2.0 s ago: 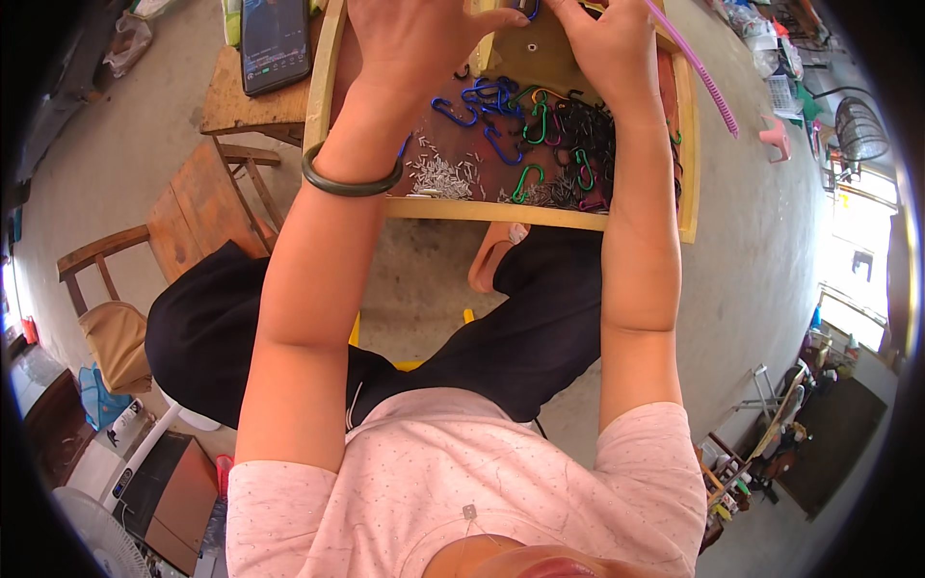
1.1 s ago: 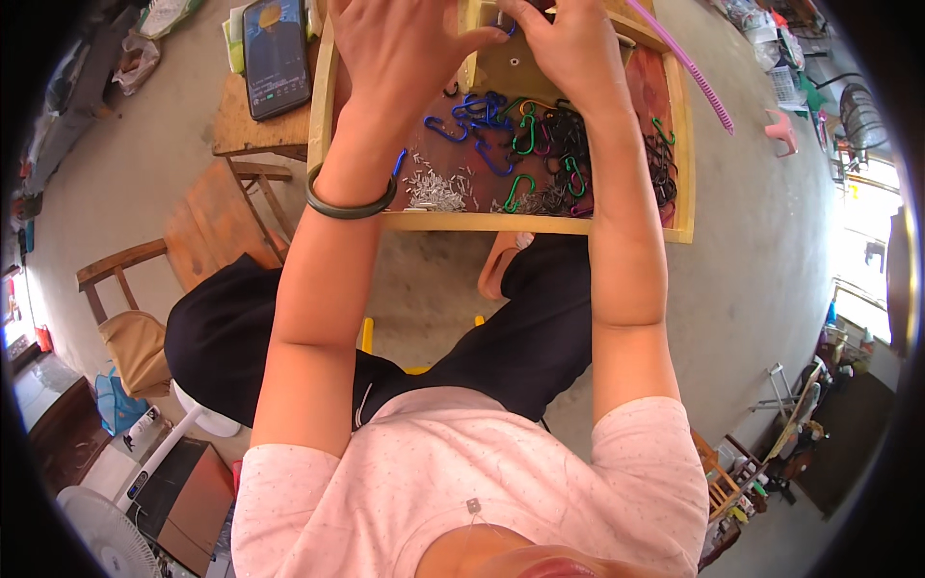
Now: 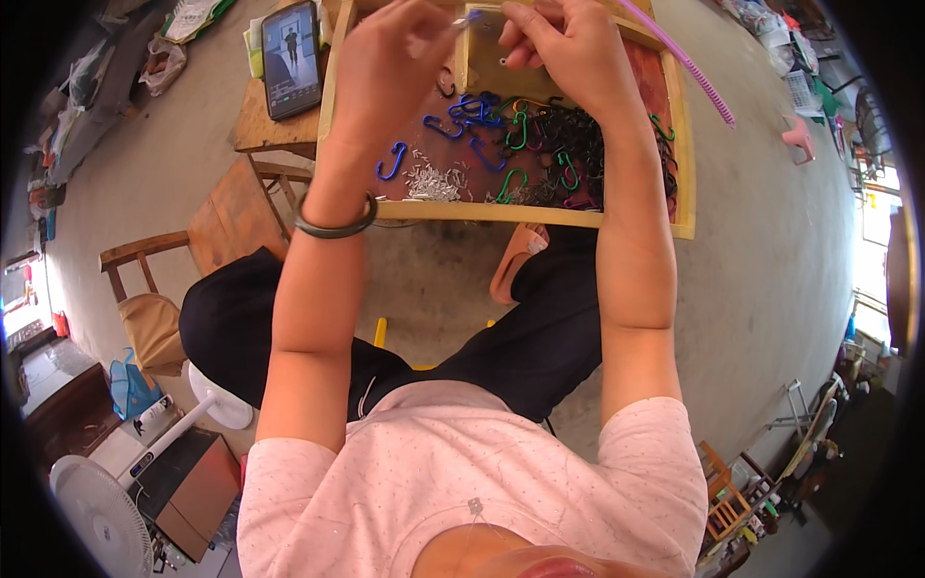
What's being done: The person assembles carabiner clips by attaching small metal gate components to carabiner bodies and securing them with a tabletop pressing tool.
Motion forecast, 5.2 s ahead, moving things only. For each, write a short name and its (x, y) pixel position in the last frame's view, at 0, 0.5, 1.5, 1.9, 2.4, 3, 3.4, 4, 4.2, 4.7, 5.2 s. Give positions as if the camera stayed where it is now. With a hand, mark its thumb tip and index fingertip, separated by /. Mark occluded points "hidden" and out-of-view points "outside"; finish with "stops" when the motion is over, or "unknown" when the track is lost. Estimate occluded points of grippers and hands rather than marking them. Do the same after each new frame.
blue carabiner: (470, 17) (286, 63) hidden hidden hidden hidden hidden hidden hidden hidden hidden
small silver carabiner gate: hidden hidden (353, 149) (405, 140) (425, 143) (425, 149) (427, 154) (440, 156) (442, 154) (424, 154) (406, 154)
tiny metal spring: hidden hidden hidden hidden hidden hidden hidden (474, 148) (439, 144) hidden hidden
left hand: (455, 32)/(442, 23) (344, 38)/(326, 27) (336, 146)/(330, 134) (397, 150)/(404, 131) (414, 152)/(419, 141) (409, 162)/(413, 147) (417, 163)/(420, 150) (432, 167)/(434, 153) (434, 166)/(438, 152) (425, 158)/(431, 147) (400, 145)/(399, 144)
right hand: (507, 2)/(498, 9) (390, 152)/(393, 152) (376, 148)/(373, 134) (467, 131)/(465, 116) (514, 183)/(518, 177) (542, 181)/(544, 179) (532, 174)/(534, 170) (501, 153)/(489, 146) (461, 145)/(448, 137) (444, 148)/(429, 143) (472, 151)/(471, 144)

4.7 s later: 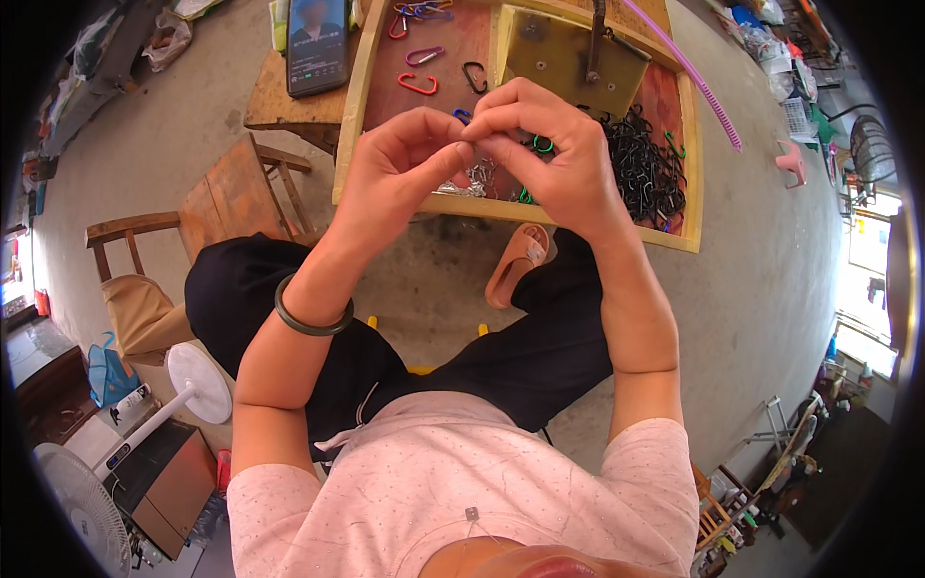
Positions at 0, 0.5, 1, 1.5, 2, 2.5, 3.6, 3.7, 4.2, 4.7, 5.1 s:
small silver carabiner gate: (463, 146) (445, 144) (449, 144) (448, 138) (448, 123) (447, 122) (461, 135) (461, 141) (461, 135) (450, 127) (458, 120)
left hand: (467, 149)/(471, 139) (439, 133)/(439, 132) (440, 140)/(442, 141) (447, 140)/(443, 141) (445, 128)/(446, 124) (442, 127)/(442, 124) (443, 148)/(449, 138) (443, 150)/(451, 142) (439, 145)/(442, 135) (445, 137)/(441, 134) (461, 134)/(455, 116)
right hand: (486, 142)/(474, 134) (503, 150)/(503, 143) (497, 163)/(498, 156) (481, 122)/(476, 121) (461, 117)/(451, 109) (459, 116)/(449, 108) (469, 138)/(469, 141) (469, 141)/(465, 146) (472, 136)/(468, 141) (464, 131)/(458, 111) (477, 114)/(468, 101)

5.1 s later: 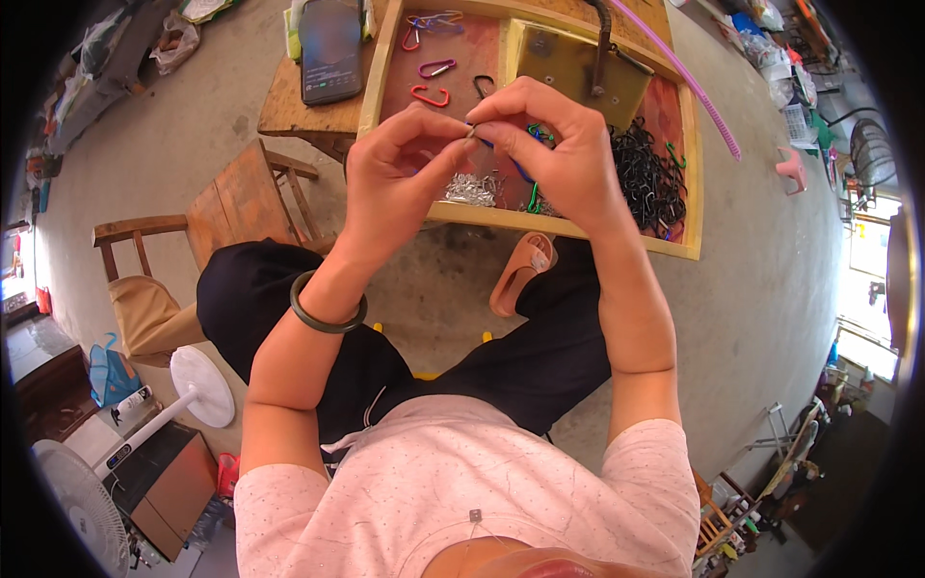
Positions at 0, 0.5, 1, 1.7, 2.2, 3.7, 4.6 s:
blue carabiner: (475, 131) (475, 131) (475, 131) (465, 128) (492, 114) (566, 25) (556, 29)
small silver carabiner gate: (471, 133) (542, 35) (535, 37) (538, 37) (538, 37) (547, 32) (538, 30)
left hand: (472, 147)/(466, 129) (452, 125)/(438, 87) (446, 126)/(436, 97) (434, 120)/(428, 101) (464, 132)/(460, 121) (542, 42)/(514, 38) (531, 40)/(508, 47)
right hand: (488, 128)/(480, 115) (558, 23)/(545, 24) (564, 21)/(550, 29) (488, 144)/(495, 141) (501, 133)/(490, 124) (546, 51)/(563, 8) (545, 50)/(555, 8)

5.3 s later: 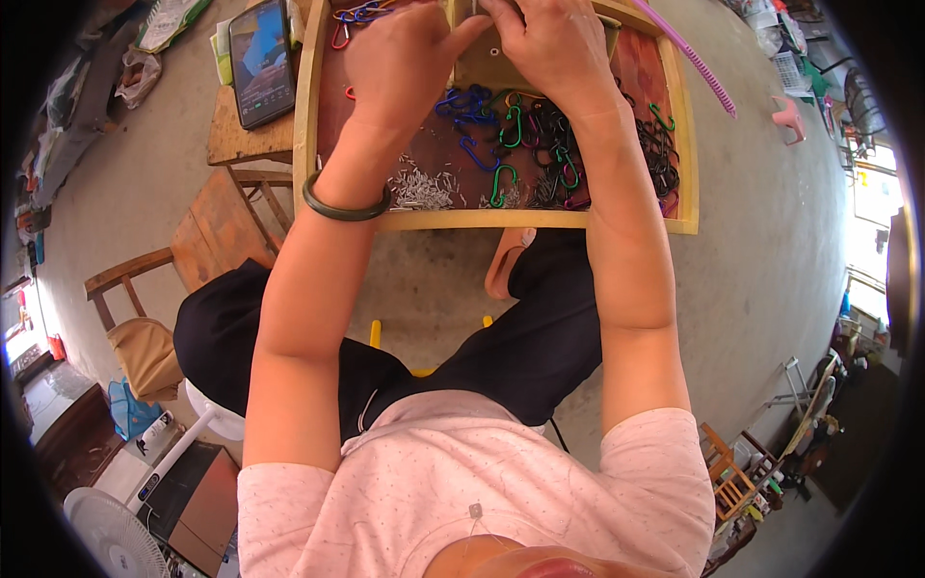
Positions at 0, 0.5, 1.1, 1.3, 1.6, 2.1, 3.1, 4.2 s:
left hand: (478, 23)/(436, 40) (465, 18)/outside (468, 20)/outside (472, 20)/outside (463, 20)/outside (464, 19)/outside (467, 13)/outside (465, 13)/outside
right hand: outside outside outside outside outside outside (450, 159)/(452, 155) outside

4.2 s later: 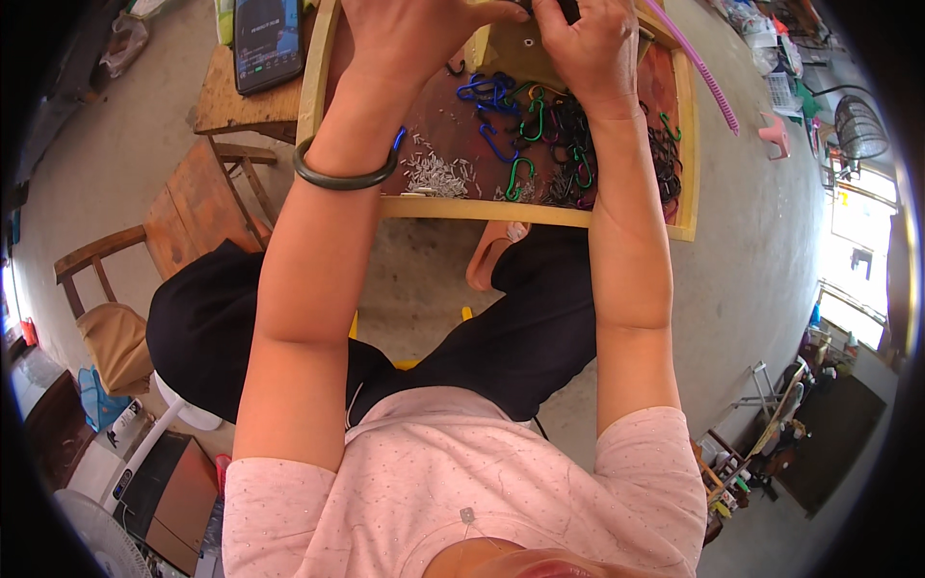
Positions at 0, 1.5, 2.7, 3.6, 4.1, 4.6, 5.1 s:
left hand: outside (508, 2)/outside outside (288, 131)/(280, 125) (374, 137)/(368, 118) (429, 144)/(421, 126) (410, 144)/(408, 130)
right hand: outside outside (521, 18)/(509, 5) (366, 142)/(354, 137) (438, 103)/(424, 100) (498, 103)/(496, 89) (526, 170)/(529, 165)

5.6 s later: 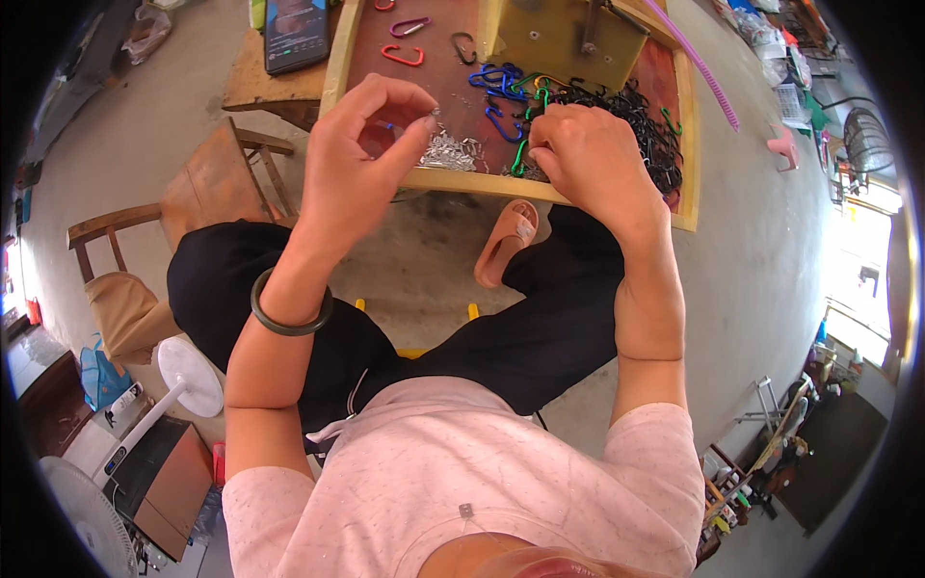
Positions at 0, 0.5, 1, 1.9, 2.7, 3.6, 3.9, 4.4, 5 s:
small silver carabiner gate: (435, 111) (441, 114) (456, 126) (463, 127) (424, 123) hidden hidden hidden hidden
tiny metal spring: hidden hidden (489, 106) (465, 123) hidden hidden hidden hidden hidden
left hand: (429, 123)/(427, 111) (431, 125)/(429, 113) (451, 137)/(449, 125) (455, 133)/(455, 129) (416, 121)/(412, 123) (449, 164)/(446, 148) (439, 143)/(434, 125) (442, 139)/(439, 122) (436, 135)/(442, 126)
right hand: (543, 147)/(544, 141) (539, 149)/(543, 144) (496, 114)/(497, 112) (469, 126)/(465, 122) (500, 139)/(501, 137) (479, 106)/(474, 109) (473, 118)/(470, 122) (469, 125)/(466, 128) (459, 129)/(460, 132)

